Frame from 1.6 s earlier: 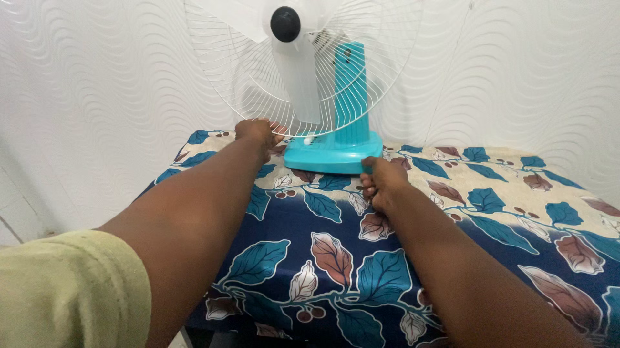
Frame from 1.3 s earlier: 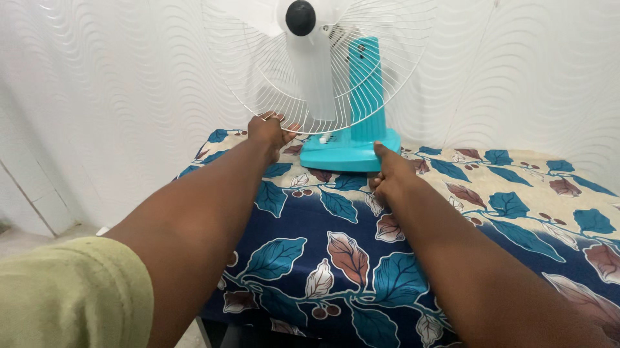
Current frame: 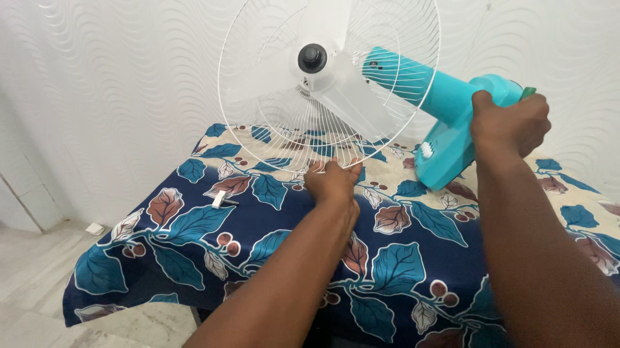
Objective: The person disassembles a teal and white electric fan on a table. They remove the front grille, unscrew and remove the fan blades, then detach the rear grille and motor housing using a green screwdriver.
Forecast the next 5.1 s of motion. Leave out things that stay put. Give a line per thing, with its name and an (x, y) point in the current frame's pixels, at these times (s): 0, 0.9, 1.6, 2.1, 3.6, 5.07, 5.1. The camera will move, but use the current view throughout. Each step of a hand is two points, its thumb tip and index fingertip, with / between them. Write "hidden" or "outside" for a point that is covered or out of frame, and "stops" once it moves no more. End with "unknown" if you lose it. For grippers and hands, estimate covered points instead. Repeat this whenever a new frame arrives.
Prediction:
teal and white electric fan: (378, 79) (356, 95) (361, 95) (363, 89) (365, 96) (375, 117) (375, 117)
black round blade cap: (312, 58) (298, 83) (308, 83) (304, 81) (317, 84) (342, 95) (341, 95)
translucent white fan blades: (314, 66) (300, 90) (309, 90) (306, 88) (318, 90) (339, 98) (338, 98)
green screwdriver: (527, 94) (485, 85) (476, 120) (490, 119) (480, 146) (507, 140) (507, 140)
left hand: (335, 162)/(327, 161) (331, 164)/(333, 166) (361, 157)/(367, 175) (355, 153)/(365, 171) (364, 164)/(381, 183) (238, 125)/(237, 126) (238, 125)/(237, 127)
right hand: (479, 99)/(514, 107) (447, 98)/(487, 88) (442, 125)/(472, 126) (453, 117)/(475, 117) (442, 156)/(493, 116) (487, 123)/(501, 131) (487, 124)/(505, 131)

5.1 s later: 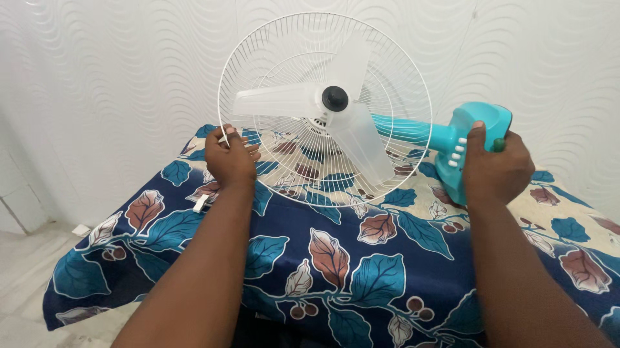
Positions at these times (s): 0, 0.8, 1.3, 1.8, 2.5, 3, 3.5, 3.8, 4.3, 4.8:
green screwdriver: (498, 145) (353, 117) (360, 124) (355, 132) (355, 137) stops
left hand: (232, 127)/(231, 129) (234, 135)/(225, 135) (298, 111)/(288, 90) (347, 104)/(336, 88) (349, 95)/(329, 94) (346, 93)/(333, 105) (351, 97)/(326, 100) (349, 93)/(335, 103) (354, 97)/(334, 110) (354, 101)/(328, 103)
right hand: (479, 129)/(496, 136) (336, 119)/(357, 95) (343, 115)/(365, 103) (347, 120)/(357, 106) (350, 124)/(357, 109) (349, 125)/(358, 111) (351, 124)/(358, 111) (351, 125)/(359, 112) (346, 129)/(360, 112) (346, 128)/(359, 112)

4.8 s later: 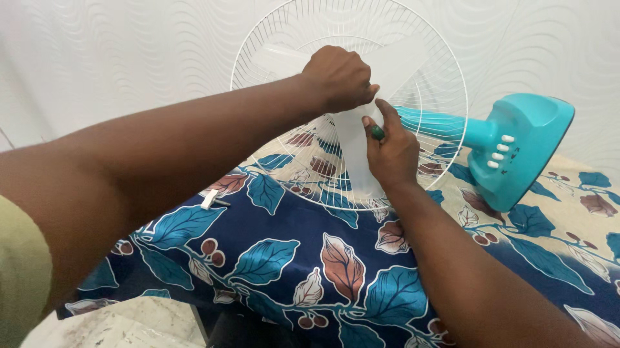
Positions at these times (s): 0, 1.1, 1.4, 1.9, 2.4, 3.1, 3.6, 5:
translucent white fan blades: (354, 92) (340, 90) stops
green screwdriver: (377, 132) (354, 81) stops
left hand: (373, 88)/(344, 90) (318, 83)/(310, 83) (329, 106)/(319, 111) (364, 143)/(353, 144) (330, 114)/(318, 131) (308, 101)/(287, 98) (333, 114)/(320, 124) (331, 122)/(320, 99)
right hand: (363, 119)/(378, 101) (339, 71)/(363, 85) (347, 66)/(368, 89) (342, 71)/(365, 96) stops

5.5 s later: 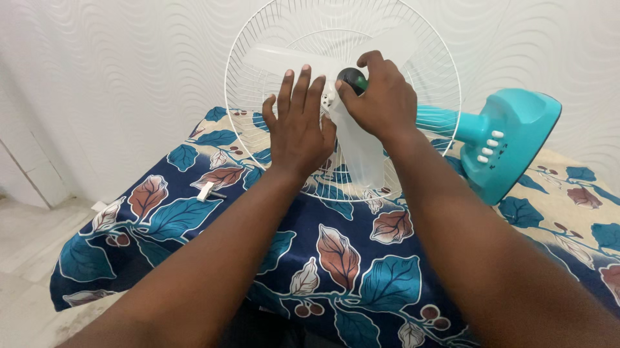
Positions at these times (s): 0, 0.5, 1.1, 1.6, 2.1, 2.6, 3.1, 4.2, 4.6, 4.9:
black round blade cap: (351, 81) (347, 80) (348, 77) (348, 78) (347, 79) (347, 78) (347, 77) (351, 76) (356, 93) (355, 102)
green screwdriver: (362, 84) (370, 94) (372, 94) (370, 95) (367, 93) (368, 84) (367, 86) (372, 78) (378, 110) (383, 118)
left hand: (324, 122)/(320, 82) (325, 128)/(321, 90) (325, 128)/(321, 89) (325, 128)/(321, 90) (325, 130)/(321, 93) (325, 130)/(321, 94) (326, 130)/(323, 94) (327, 130)/(323, 94) (334, 121)/(330, 93) (352, 122)/(351, 99)
right hand: (339, 84)/(365, 70) (342, 96)/(367, 78) (344, 97)/(372, 71) (343, 95)/(367, 68) (340, 93)/(367, 67) (342, 86)/(366, 73) (343, 84)/(359, 69) (341, 77)/(364, 70) (352, 98)/(367, 84) (365, 101)/(367, 100)

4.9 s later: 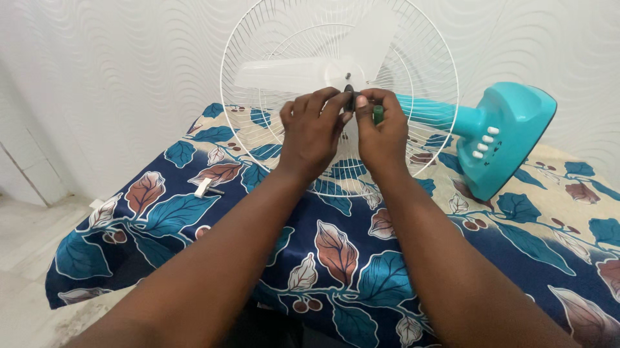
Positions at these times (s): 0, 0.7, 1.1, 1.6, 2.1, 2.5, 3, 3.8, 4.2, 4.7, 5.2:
black round blade cap: (350, 98) (366, 112) (367, 117) (370, 121) (429, 125) (503, 155) (568, 190) hidden hidden (605, 230) (605, 230)
green screwdriver: (378, 114) (390, 123) (393, 126) (400, 127) (468, 137) (552, 170) (619, 201) hidden hidden (500, 145) (408, 131)
left hand: (347, 118)/(346, 95) (368, 132)/(362, 104) (372, 135)/(365, 107) (379, 140)/(365, 106) (433, 138)/(422, 107) (504, 164)/(491, 138) (509, 181)/(499, 172) (506, 212)/(509, 207) (498, 211)/(494, 206) (438, 208)/(436, 202) (319, 196)/(306, 196)
right hand: (359, 97)/(362, 96) (374, 111)/(375, 107) (376, 115)/(376, 113) (385, 120)/(382, 113) (448, 127)/(446, 119) (531, 154)/(519, 152) (589, 187)/(596, 199) (608, 215)/outside (615, 204)/outside (478, 137)/(487, 138) (386, 130)/(392, 130)

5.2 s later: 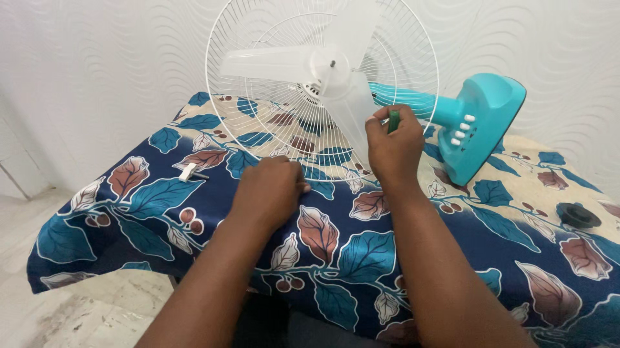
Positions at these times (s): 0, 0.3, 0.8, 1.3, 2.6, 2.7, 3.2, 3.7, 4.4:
green screwdriver: (393, 121) (381, 124) (369, 117) (378, 93) (367, 105) (366, 104) (361, 113) (358, 116) (358, 118)
left hand: (306, 184)/(294, 184) (230, 152)/(223, 153) (196, 163)/(200, 157) (224, 126)/(217, 128) (310, 72)/(313, 76) (309, 72)/(313, 76) (309, 64)/(314, 87) (339, 62)/(335, 71) (339, 62)/(342, 69)
right hand: (372, 120)/(378, 120) (360, 125)/(366, 123) (349, 118)/(353, 121) (366, 96)/(377, 96) (357, 104)/(369, 100) (356, 103)/(369, 100) (349, 108)/(364, 108) stops

